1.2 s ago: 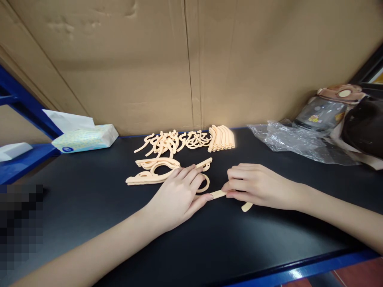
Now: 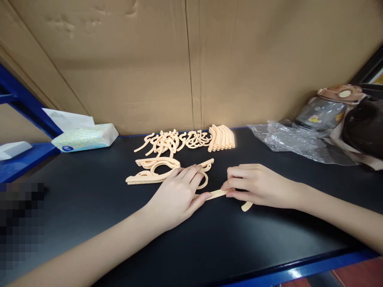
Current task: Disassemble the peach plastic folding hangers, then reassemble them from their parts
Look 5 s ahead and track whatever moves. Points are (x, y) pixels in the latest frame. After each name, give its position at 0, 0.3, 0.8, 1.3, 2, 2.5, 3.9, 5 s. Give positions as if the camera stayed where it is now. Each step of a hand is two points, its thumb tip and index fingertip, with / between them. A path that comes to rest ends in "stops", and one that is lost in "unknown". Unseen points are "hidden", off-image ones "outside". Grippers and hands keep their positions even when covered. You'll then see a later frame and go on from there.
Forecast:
peach curved hanger arm: (250, 203) (250, 203) (250, 203) (250, 192) (244, 174) (244, 176) (239, 174) (236, 172)
left hand: (208, 192)/(206, 180) (208, 193)/(205, 180) (208, 192)/(206, 181) (205, 190)/(203, 184) (205, 189)/(203, 184) (204, 190)/(203, 183) (203, 189)/(204, 184) (208, 196)/(211, 195)
right hand: (229, 193)/(227, 193) (228, 193)/(226, 193) (229, 192)/(225, 191) (240, 176)/(262, 178) (243, 171)/(241, 174) (237, 177)/(241, 177) (239, 176)/(240, 178) (234, 174)/(242, 181)

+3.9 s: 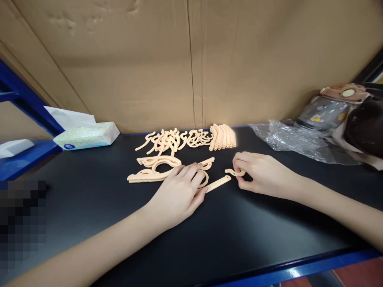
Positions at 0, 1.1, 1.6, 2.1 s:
left hand: (204, 187)/(205, 182) (209, 195)/(212, 194) (207, 189)/(204, 193) (207, 188)/(204, 194)
right hand: (241, 175)/(241, 177) (236, 172)/(243, 180) (232, 177)/(243, 186) (228, 183)/(242, 185)

